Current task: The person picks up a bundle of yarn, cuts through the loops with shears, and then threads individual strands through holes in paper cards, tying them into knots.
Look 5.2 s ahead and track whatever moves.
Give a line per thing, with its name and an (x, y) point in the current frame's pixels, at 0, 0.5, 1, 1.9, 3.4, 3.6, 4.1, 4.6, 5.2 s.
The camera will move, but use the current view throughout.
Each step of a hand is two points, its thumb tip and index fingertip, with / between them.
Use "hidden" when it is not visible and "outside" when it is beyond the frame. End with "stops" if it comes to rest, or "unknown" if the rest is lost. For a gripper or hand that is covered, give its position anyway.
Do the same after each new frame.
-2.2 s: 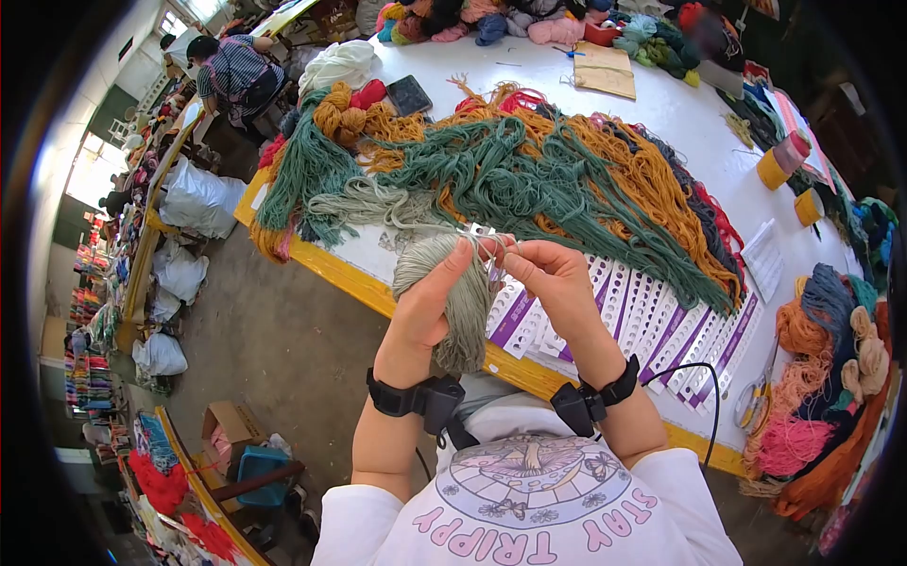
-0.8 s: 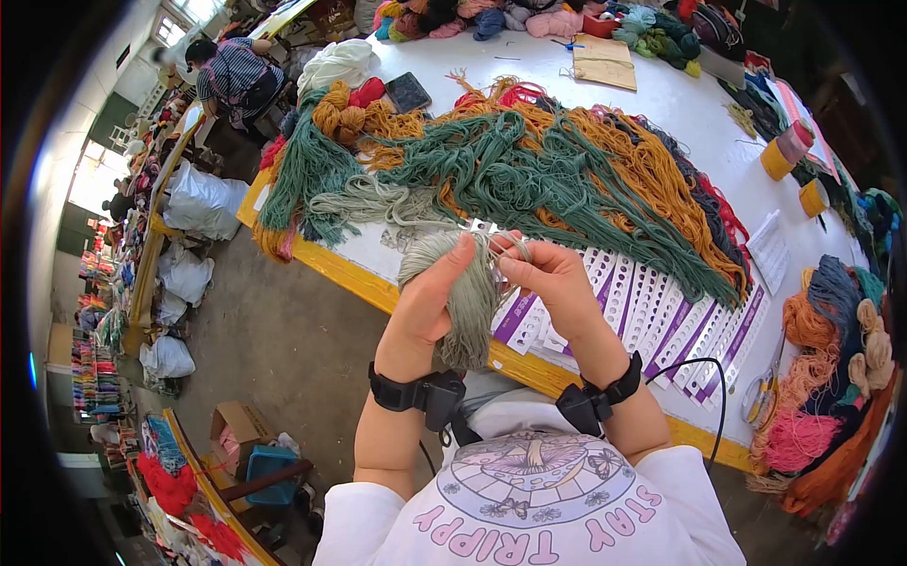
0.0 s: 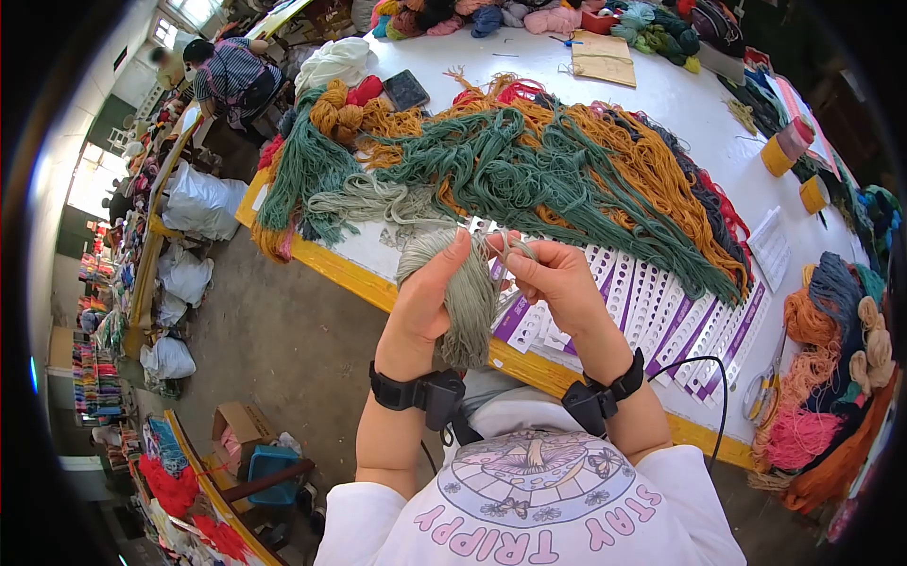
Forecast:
thick sage-green yarn bundle: (462, 289) (463, 285) (464, 287) (424, 293) (420, 252) (417, 250) (416, 246) (397, 233) (413, 226)
thin bunch of sage-green yarn strands: (516, 248) (515, 244) (517, 243) (494, 265) (598, 218) (596, 219) (602, 223) (588, 223) (576, 215)
left hand: (456, 227)/(502, 236) (460, 225)/(502, 233) (466, 226)/(506, 234) (404, 239)/(428, 226) (478, 223)/(469, 222) (477, 222)/(470, 223) (478, 226)/(487, 232) (440, 215)/(441, 220) (472, 230)/(469, 236)
right hand: (511, 255)/(504, 263) (507, 253)/(496, 246) (503, 256)/(497, 252) (518, 233)/(513, 238) (489, 220)/(493, 217) (490, 221)/(494, 218) (493, 218)/(497, 227) (499, 216)/(494, 217) (485, 226)/(480, 214)

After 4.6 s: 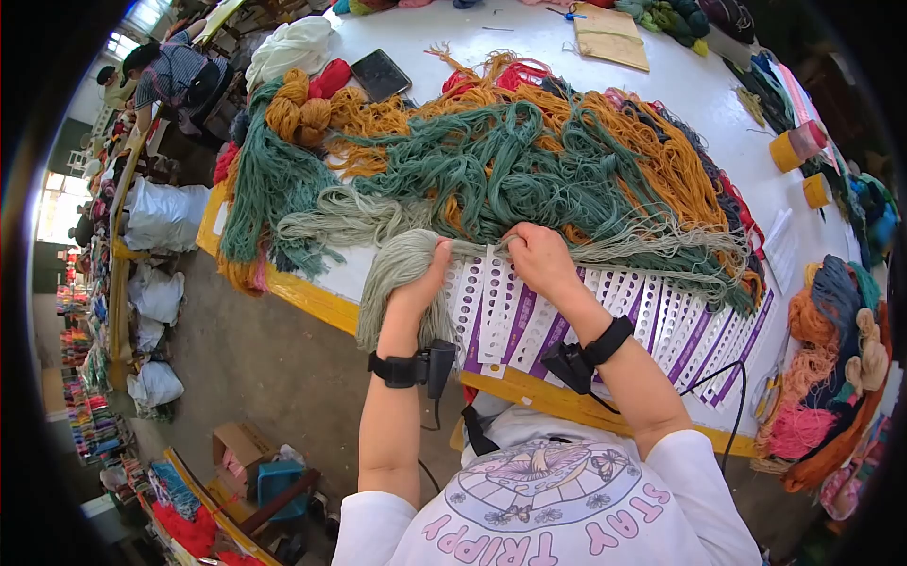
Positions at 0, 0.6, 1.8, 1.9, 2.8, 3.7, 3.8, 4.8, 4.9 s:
thick sage-green yarn bundle: (397, 269) (424, 271) (401, 271) (400, 269) (410, 357) (526, 404) (528, 404) (535, 401) (529, 392)
thin bunch of sage-green yarn strands: (624, 249) (619, 251) (417, 209) (417, 210) (382, 214) stops
white and purple punched card: (506, 311) (502, 314) (463, 308) stops
left hand: (449, 244)/(449, 247) (500, 274)/(494, 278) (465, 248)/(468, 242) (460, 246)/(463, 239) (384, 311)/(448, 283) (527, 347)/(575, 335) (535, 349)/(579, 334) (543, 344)/(578, 332) (523, 336)/(559, 326)
right hand: (519, 239)/(510, 238) (508, 257)/(500, 243) (496, 249)/(497, 241) (497, 251)/(498, 243) (451, 339)/(444, 325) (606, 342)/(582, 344) (602, 335)/(578, 337) (572, 364)/(562, 354) (589, 353)/(573, 344)

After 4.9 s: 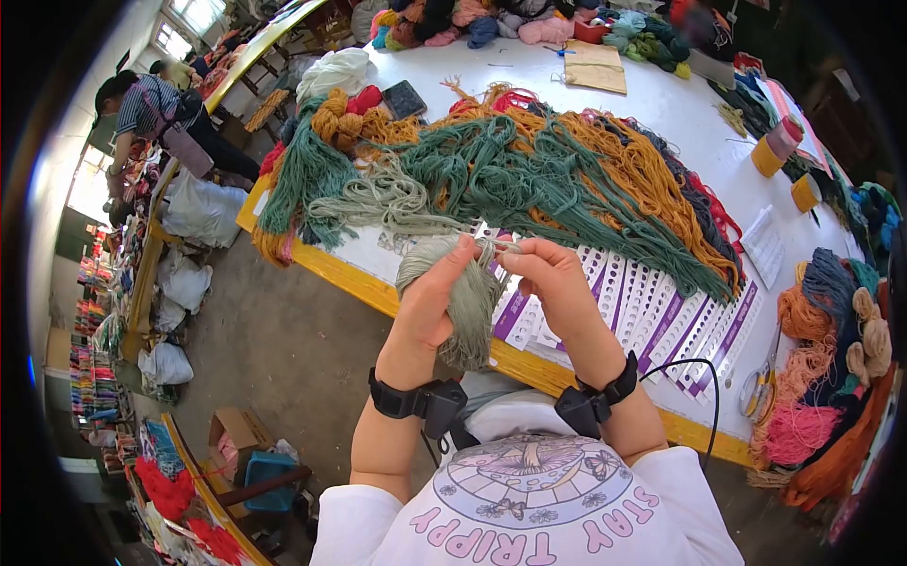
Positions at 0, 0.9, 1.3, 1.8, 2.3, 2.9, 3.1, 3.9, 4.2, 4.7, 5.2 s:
thick sage-green yarn bundle: (465, 294) (462, 292) (465, 294) (458, 290) (457, 291) (397, 342) (382, 358) (412, 252) (425, 254) (415, 235) (421, 241)
thin bunch of sage-green yarn strands: (503, 246) (510, 248) (511, 251) (509, 242) (505, 245) (579, 249) (700, 253) (596, 212) stops
left hand: (456, 238)/(491, 244) (454, 233)/(496, 239) (458, 237)/(497, 243) (448, 235)/(494, 240) (453, 235)/(494, 241) (277, 311)/(288, 298) (244, 338)/(251, 331) (480, 230)/(480, 229) (487, 227)/(478, 225) (485, 224)/(487, 231) (486, 230)/(490, 232)
right hand: (510, 258)/(500, 254) (508, 254)/(500, 261) (502, 262)/(500, 266) (509, 248)/(499, 247) (507, 254)/(500, 258) (698, 175)/(703, 192) (856, 211)/(854, 219) (491, 232)/(490, 229) (499, 221)/(497, 224) stops

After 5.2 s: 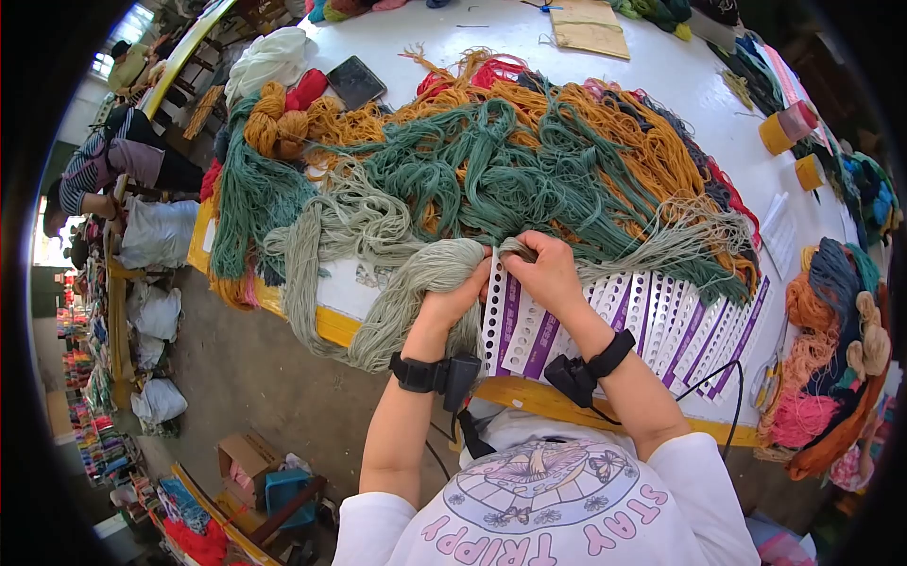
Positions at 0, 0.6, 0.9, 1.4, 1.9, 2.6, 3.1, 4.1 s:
thick sage-green yarn bundle: (414, 283) (392, 280) (391, 278) (413, 282) (399, 278) (400, 276) (402, 386) (521, 413)
thin bunch of sage-green yarn strands: (645, 252) (632, 248) (634, 247) (613, 245) (389, 218) (383, 215) (363, 228) (363, 228)
white and purple punched card: (500, 314) (496, 316) (498, 314) (496, 314) (474, 312) (474, 312) hidden hidden
left hand: (494, 259)/(498, 259) (454, 260)/(452, 263) (463, 253)/(472, 257) (432, 231)/(439, 237) (464, 251)/(464, 234) (458, 249)/(455, 242) (404, 350)/(459, 309) (535, 357)/(571, 339)
right hand: (512, 257)/(513, 252) (516, 247)/(507, 249) (516, 252)/(507, 244) (510, 247)/(504, 240) (493, 254)/(501, 250) (489, 262)/(496, 245) (458, 371)/(448, 360) (601, 355)/(578, 358)

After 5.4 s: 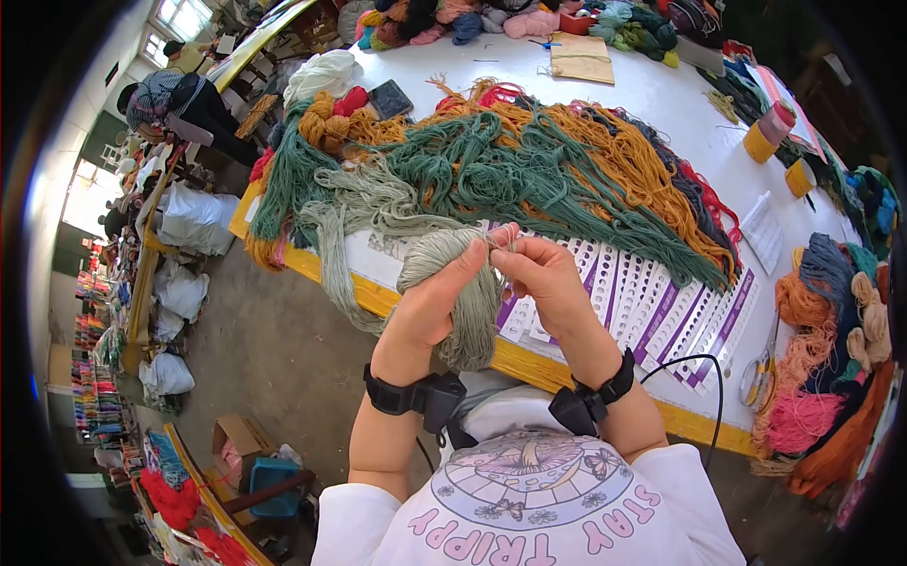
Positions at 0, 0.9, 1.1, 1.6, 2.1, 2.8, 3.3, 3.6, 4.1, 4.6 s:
thick sage-green yarn bundle: (462, 290) (462, 288) (462, 288) (457, 286) (460, 288) (461, 288) (460, 287) (456, 288) (455, 288) (444, 286)
thin bunch of sage-green yarn strands: (502, 243) (516, 254) (518, 254) (518, 248) (516, 255) (515, 249) (510, 248) (512, 246) (510, 246) (494, 247)
left hand: (473, 234)/(510, 235) (465, 226)/(508, 239) (469, 228)/(511, 240) (474, 243)/(493, 245) (481, 242)/(501, 244) (486, 253)/(501, 247) (475, 242)/(490, 245) (461, 232)/(493, 243) (470, 244)/(488, 240) (447, 252)/(463, 251)
right hand: (498, 253)/(493, 258) (500, 266)/(492, 271) (499, 269)/(492, 270) (522, 249)/(504, 255) (500, 265)/(494, 266) (508, 264)/(502, 263) (504, 260)/(495, 255) (502, 254)/(491, 256) (504, 253)/(489, 248) (491, 252)/(486, 257)

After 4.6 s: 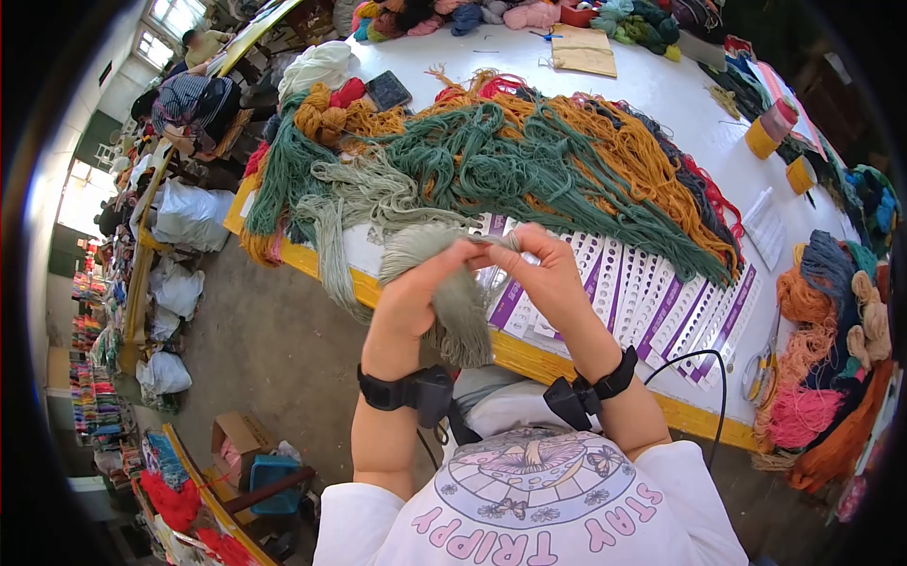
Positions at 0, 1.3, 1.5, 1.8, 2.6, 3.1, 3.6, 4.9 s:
thick sage-green yarn bundle: (451, 283) (427, 253) (434, 253) (443, 249) (440, 248) (415, 230) (444, 228) (422, 229)
thin bunch of sage-green yarn strands: (502, 242) (632, 228) (635, 231) (634, 229) (634, 234) (618, 229) (620, 225) (423, 190)
white and purple punched card: (506, 294) (506, 294) (506, 294) (516, 284) (518, 280) (510, 277) (510, 274) (479, 261)
left hand: (454, 248)/(470, 246) (506, 224)/(509, 228) (501, 225)/(499, 226) (508, 228)/(500, 234) (507, 227)/(514, 232) (471, 218)/(469, 222) (502, 224)/(503, 236) (482, 214)/(486, 208)
right hand: (499, 247)/(493, 252) (517, 228)/(510, 222) (516, 224)/(518, 227) (523, 218)/(523, 220) (524, 216)/(518, 224) (527, 215)/(517, 219) (516, 228)/(509, 215) (509, 222)/(510, 216)

